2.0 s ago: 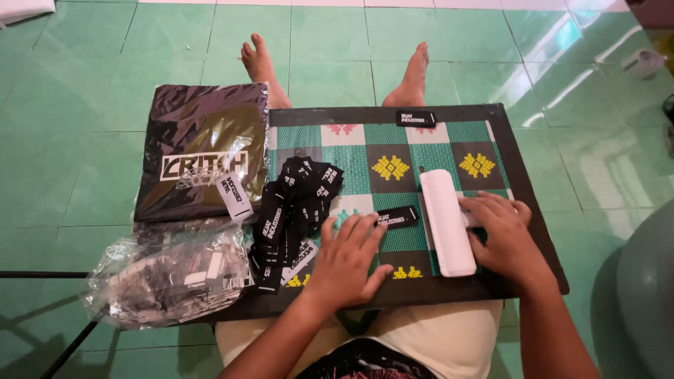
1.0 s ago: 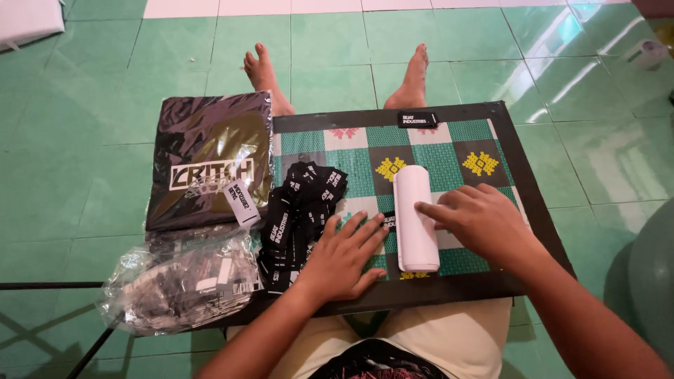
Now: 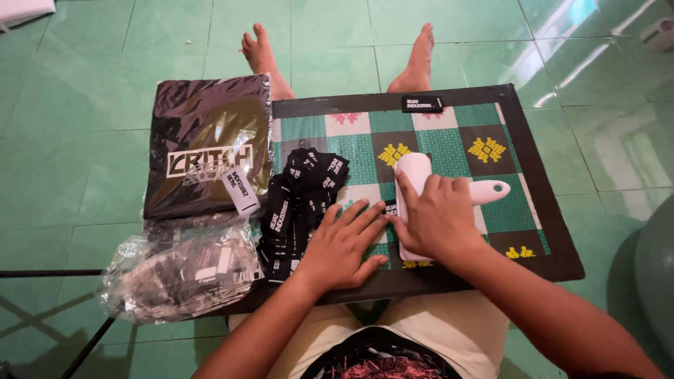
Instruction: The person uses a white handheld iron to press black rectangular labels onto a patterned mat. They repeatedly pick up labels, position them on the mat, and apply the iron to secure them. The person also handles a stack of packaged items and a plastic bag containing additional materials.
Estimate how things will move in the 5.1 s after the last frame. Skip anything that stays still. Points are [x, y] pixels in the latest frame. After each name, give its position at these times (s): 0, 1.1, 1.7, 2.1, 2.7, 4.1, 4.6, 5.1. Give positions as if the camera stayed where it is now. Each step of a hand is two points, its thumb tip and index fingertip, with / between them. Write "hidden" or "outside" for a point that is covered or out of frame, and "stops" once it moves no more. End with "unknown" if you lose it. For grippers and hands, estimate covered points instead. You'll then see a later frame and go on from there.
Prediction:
white handheld roller-style iron: [420, 205] [446, 207] [424, 216] [428, 219] [468, 214] [452, 214] [428, 211] [453, 210]
right hand: [397, 219]/[399, 173] [424, 217]/[426, 174] [399, 230]/[400, 183] [405, 231]/[404, 184] [442, 224]/[443, 179] [428, 225]/[430, 176] [408, 223]/[401, 178] [431, 222]/[423, 177]

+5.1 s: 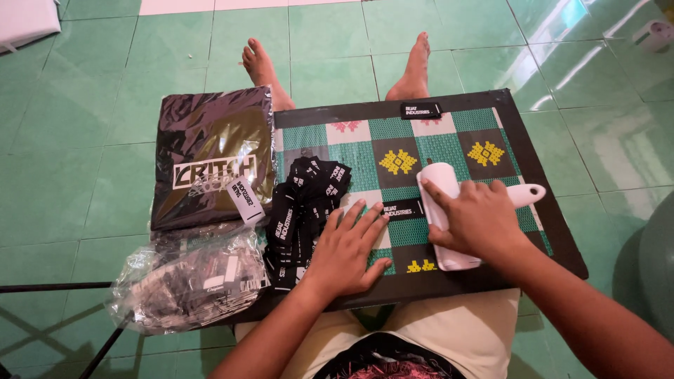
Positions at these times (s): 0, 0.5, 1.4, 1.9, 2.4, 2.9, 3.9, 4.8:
white handheld roller-style iron: [453, 214] [417, 214] [431, 229] [449, 232] [462, 230] [433, 237] [486, 234] [443, 235]
black rectangular label with white text: [402, 210] [389, 210] [395, 210] [401, 209] [402, 210] [396, 209] [400, 219] [400, 237]
left hand: [393, 264]/[386, 218] [391, 263]/[385, 217] [391, 265]/[385, 219] [391, 264]/[386, 217] [392, 265]/[385, 218] [391, 264]/[386, 217] [415, 275]/[409, 221] [399, 283]/[400, 245]
right hand: [432, 227]/[423, 182] [390, 223]/[395, 178] [411, 244]/[403, 198] [428, 245]/[422, 197] [439, 237]/[441, 190] [411, 245]/[408, 201] [464, 235]/[471, 182] [434, 255]/[398, 214]

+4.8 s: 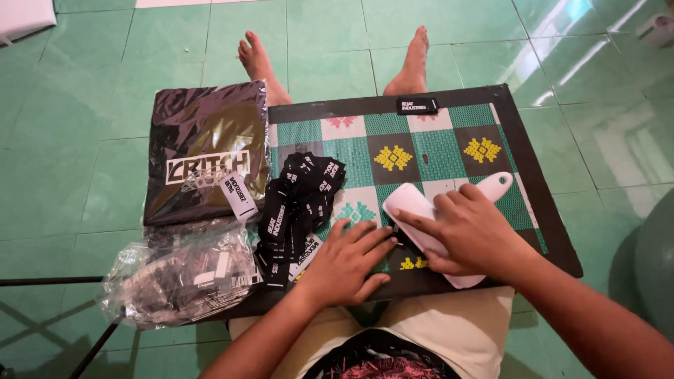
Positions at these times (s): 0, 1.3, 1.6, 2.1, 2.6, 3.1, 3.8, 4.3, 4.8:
white handheld roller-style iron: [437, 232] [446, 216] [437, 235] [447, 229] [465, 211] [440, 231] [455, 219] [474, 208] [429, 221]
black rectangular label with white text: [394, 234] [403, 224] [393, 232] [398, 226] [403, 218] [394, 218] [403, 215] [407, 211] [390, 220]
left hand: [391, 280]/[394, 242] [390, 277]/[397, 240] [391, 276]/[391, 244] [393, 276]/[391, 245] [394, 276]/[390, 236] [396, 279]/[393, 227] stops
right hand: [428, 252]/[392, 210] [432, 241]/[419, 202] [424, 255]/[392, 213] [434, 249]/[405, 206] [447, 233]/[441, 196] [427, 244]/[405, 199] [444, 234]/[422, 188] [459, 224]/[439, 180] [418, 236]/[395, 193]

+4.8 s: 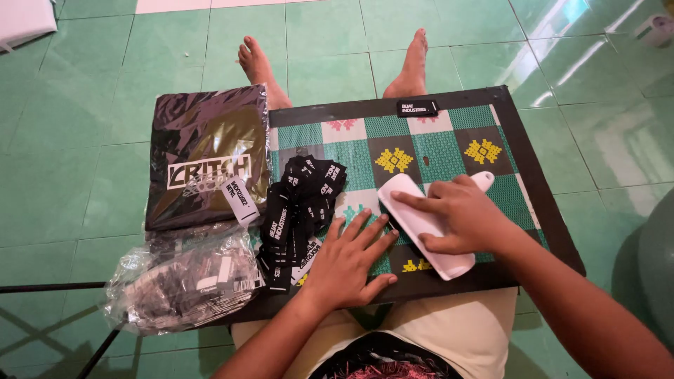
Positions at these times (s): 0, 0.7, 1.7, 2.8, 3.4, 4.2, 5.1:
white handheld roller-style iron: [430, 223] [454, 201] [450, 207] [429, 227] [452, 213] [449, 213] [438, 227]
black rectangular label with white text: [391, 222] [407, 214] [405, 215] [388, 226] [405, 217] [406, 215] [399, 219]
right hand: [419, 238]/[395, 195] [442, 217]/[419, 175] [438, 223]/[410, 184] [416, 240]/[391, 195] [437, 229]/[412, 185] [435, 227]/[415, 181] [421, 239]/[405, 195]

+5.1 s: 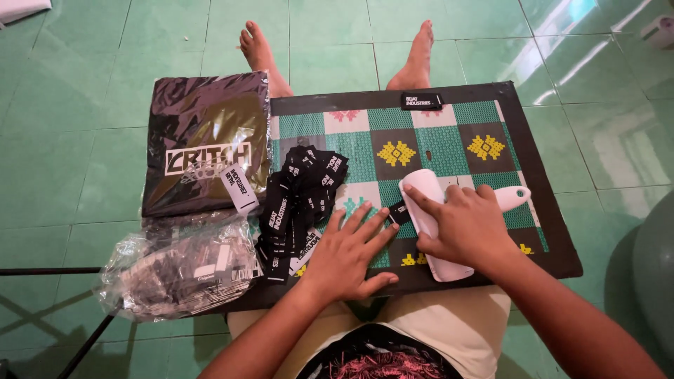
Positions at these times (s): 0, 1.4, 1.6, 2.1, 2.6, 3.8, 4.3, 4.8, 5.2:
white handheld roller-style iron: [439, 222] [447, 223] [432, 213] [432, 212] [440, 212] [441, 226] [431, 231] [443, 224] [458, 220]
left hand: [399, 282]/[397, 227] [397, 282]/[394, 235] [396, 274]/[395, 230] [398, 276]/[392, 232] [397, 277]/[393, 233] [400, 276]/[394, 228] [399, 278]/[394, 230] [397, 275]/[391, 230] [389, 262]/[383, 220]
right hand: [422, 234]/[407, 189] [427, 229]/[427, 179] [409, 217]/[411, 172] [406, 215]/[411, 172] [415, 214]/[417, 171] [416, 234]/[416, 186] [409, 240]/[406, 190] [421, 233]/[411, 188] [437, 222]/[441, 177]

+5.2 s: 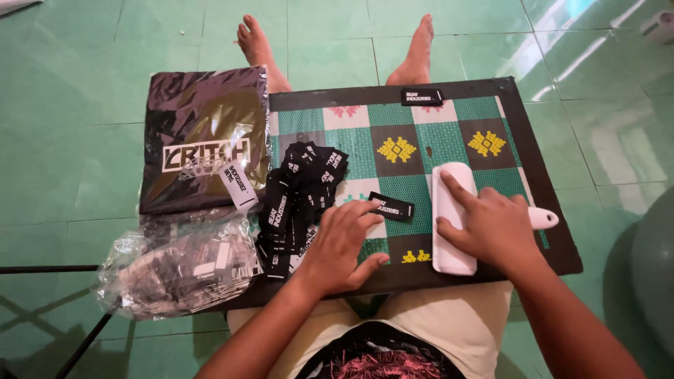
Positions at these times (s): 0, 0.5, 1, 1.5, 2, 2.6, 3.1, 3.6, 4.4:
white handheld roller-style iron: [458, 218] [458, 218] [405, 216] [421, 216] [459, 213] [406, 217] [430, 217] [456, 216] [477, 220]
black rectangular label with white text: [391, 207] [390, 211] [375, 214] [387, 212] [392, 212] [377, 213] [389, 212] stops
right hand: [438, 220]/[441, 175] [439, 223]/[440, 175] [384, 223]/[377, 178] [400, 226]/[393, 178] [438, 219]/[432, 174] [385, 224]/[378, 176] [410, 225]/[404, 179] [435, 223]/[434, 177] [472, 216]/[484, 171]

